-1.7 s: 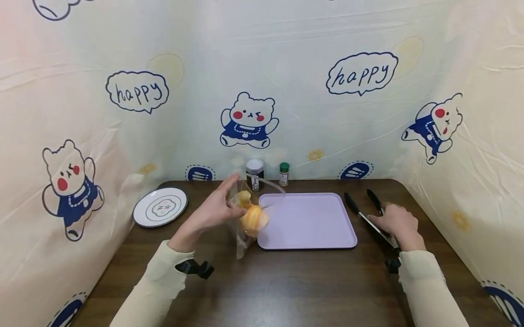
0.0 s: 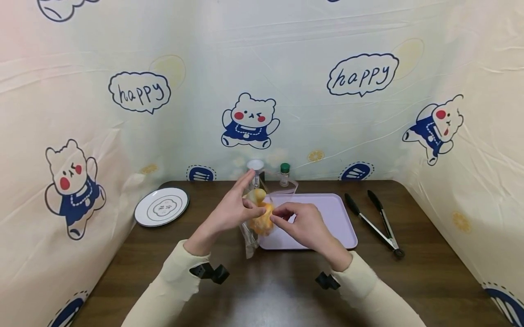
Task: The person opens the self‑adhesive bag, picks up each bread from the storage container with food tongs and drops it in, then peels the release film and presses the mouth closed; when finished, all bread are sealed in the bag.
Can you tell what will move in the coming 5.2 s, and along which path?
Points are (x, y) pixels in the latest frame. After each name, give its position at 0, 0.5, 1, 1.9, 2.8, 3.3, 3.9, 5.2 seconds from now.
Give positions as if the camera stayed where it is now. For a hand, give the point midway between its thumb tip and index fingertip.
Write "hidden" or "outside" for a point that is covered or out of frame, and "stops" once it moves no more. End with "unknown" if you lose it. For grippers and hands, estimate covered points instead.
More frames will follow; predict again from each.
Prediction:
clear plastic bag of bread: (262, 218) (268, 211) (280, 213) (289, 223) (272, 213) (269, 214) (257, 223) (260, 238)
left hand: (253, 190) (246, 179) (243, 185) (251, 193) (239, 178) (246, 181) (249, 186) (259, 199)
right hand: (264, 217) (277, 202) (286, 188) (297, 187) (308, 190) (305, 195) (295, 192) (261, 197)

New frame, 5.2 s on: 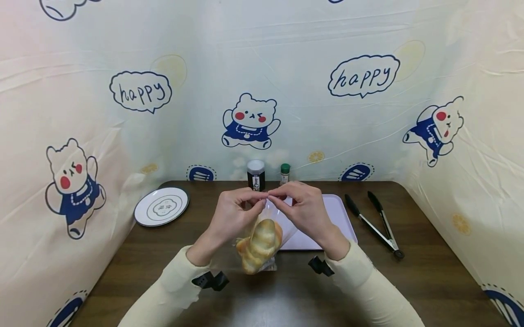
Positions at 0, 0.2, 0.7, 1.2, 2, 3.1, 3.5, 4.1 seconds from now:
right hand: (262, 197) (262, 198) (266, 196) (264, 197) (264, 198) (267, 196) (270, 194) (289, 181)

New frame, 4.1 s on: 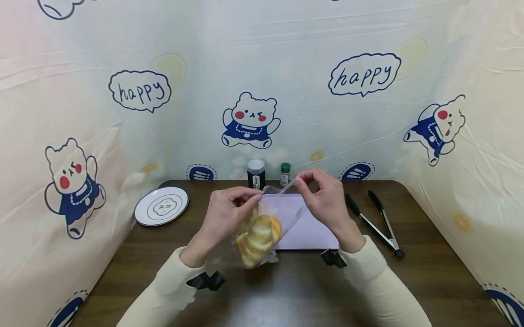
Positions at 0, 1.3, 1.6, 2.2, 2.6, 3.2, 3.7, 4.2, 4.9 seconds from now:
clear plastic bag of bread: (260, 233) (250, 226) (250, 224) (230, 223) (240, 221) (237, 223) (238, 223) stops
thin release film strip: (280, 189) (339, 183) (346, 182) (371, 198) (383, 227) (381, 241) (378, 241) (379, 238) (382, 224)
left hand: (253, 197) (230, 189) (228, 188) (222, 186) (219, 184) (220, 186) (223, 186) stops
right hand: (289, 181) (361, 165) (372, 166) (386, 169) (380, 186) (368, 209) (369, 207) (372, 202) (354, 198)

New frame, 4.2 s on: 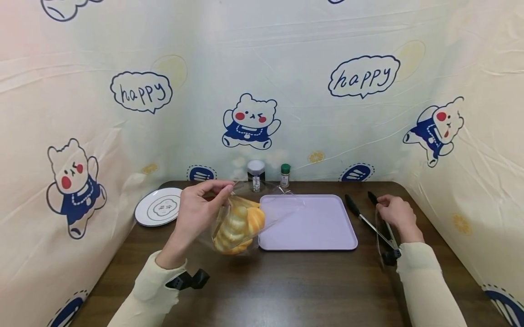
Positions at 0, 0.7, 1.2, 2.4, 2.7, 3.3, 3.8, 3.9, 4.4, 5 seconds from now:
clear plastic bag of bread: (239, 223) (242, 223) (245, 221) (269, 219) (270, 219) (270, 222) (271, 224) (271, 223) (273, 221) (286, 224)
thin release film strip: (378, 236) (381, 221) (381, 221) (381, 221) (381, 221) hidden hidden hidden hidden hidden
left hand: (225, 187) (227, 187) (230, 186) (230, 189) (230, 189) (226, 193) (225, 197) (225, 197) (230, 198) (235, 199)
right hand: (372, 203) (354, 199) (306, 211) (304, 191) (306, 191) (310, 194) (310, 198) (310, 198) (310, 197) (305, 188)

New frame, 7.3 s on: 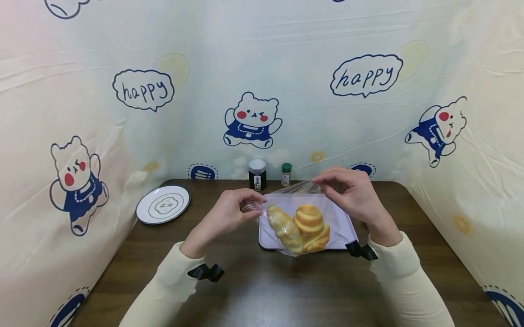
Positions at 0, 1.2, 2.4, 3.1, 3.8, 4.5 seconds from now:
clear plastic bag of bread: (298, 223) (300, 222) (296, 221) (260, 233) (236, 236) (235, 236)
left hand: (256, 209) (254, 214) (245, 211) (225, 206) (205, 203) (214, 214)
right hand: (311, 186) (312, 182) (316, 182) (292, 200) (296, 200) (298, 207)

